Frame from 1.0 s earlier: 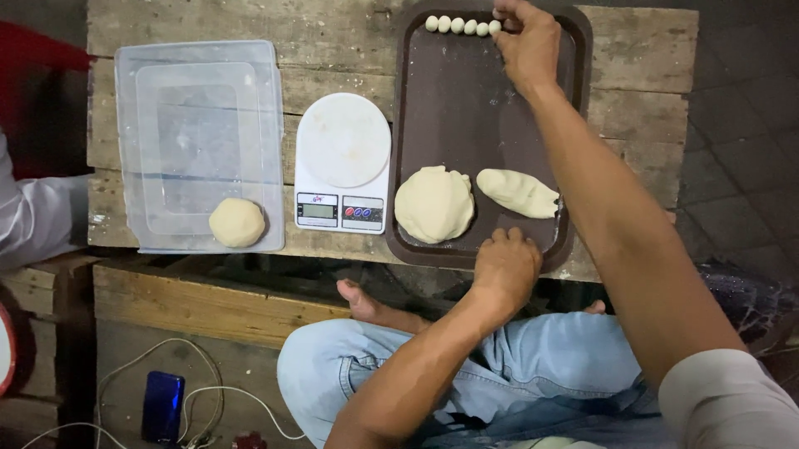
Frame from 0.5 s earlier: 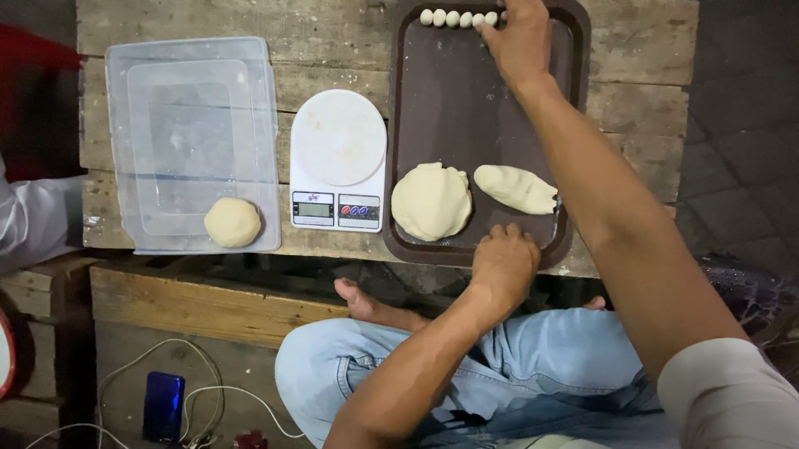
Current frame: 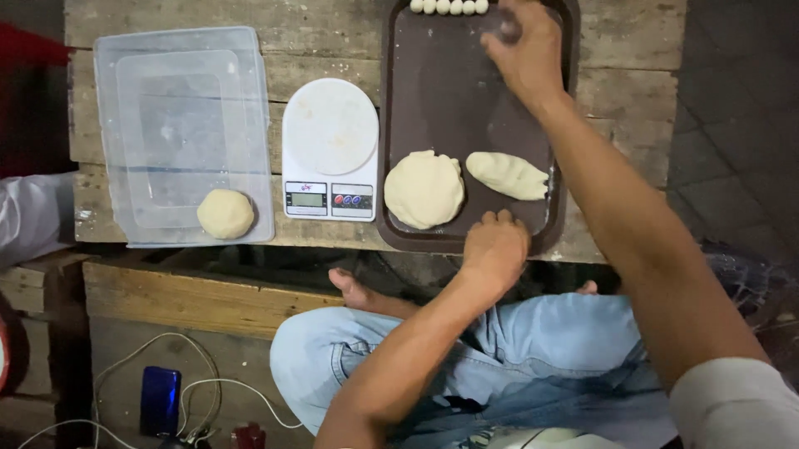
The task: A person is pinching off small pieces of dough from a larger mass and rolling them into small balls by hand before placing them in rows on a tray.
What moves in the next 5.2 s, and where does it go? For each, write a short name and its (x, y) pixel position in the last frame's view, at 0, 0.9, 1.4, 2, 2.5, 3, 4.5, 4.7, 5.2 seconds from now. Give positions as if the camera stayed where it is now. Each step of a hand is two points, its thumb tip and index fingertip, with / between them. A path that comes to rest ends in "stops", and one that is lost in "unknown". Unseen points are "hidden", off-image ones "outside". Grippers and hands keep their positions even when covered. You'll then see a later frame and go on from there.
small piece of dough: hidden hidden hidden (530, 190) (527, 168) (366, 130) (514, 172) (515, 174) (519, 188)
left hand: (512, 240)/(510, 234) (531, 219)/(523, 192) (497, 222)/(520, 177) (522, 228)/(515, 177) (534, 194)/(522, 155) (371, 135)/(368, 128) (510, 188)/(502, 172) (511, 183)/(504, 171) (513, 198)/(514, 179)
right hand: (492, 45)/(499, 9) (541, 199)/(545, 182) (512, 196)/(520, 183) (531, 198)/(536, 184) (566, 172)/(547, 142) (586, 163)/(552, 150) (517, 178)/(520, 164) (518, 178)/(522, 164) (531, 178)/(524, 180)

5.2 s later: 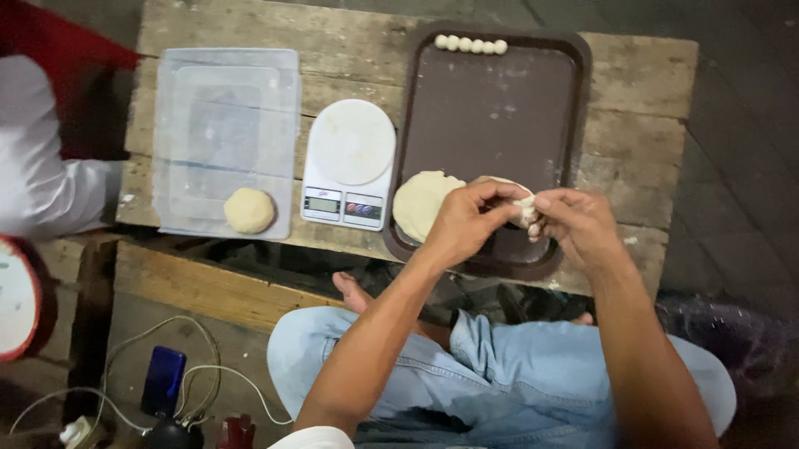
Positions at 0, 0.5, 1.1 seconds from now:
left hand: (518, 213)/(520, 194) (527, 208)/(526, 193) (520, 201)/(524, 211)
right hand: (540, 198)/(534, 200) (531, 204)/(535, 196) (530, 211)/(538, 200)

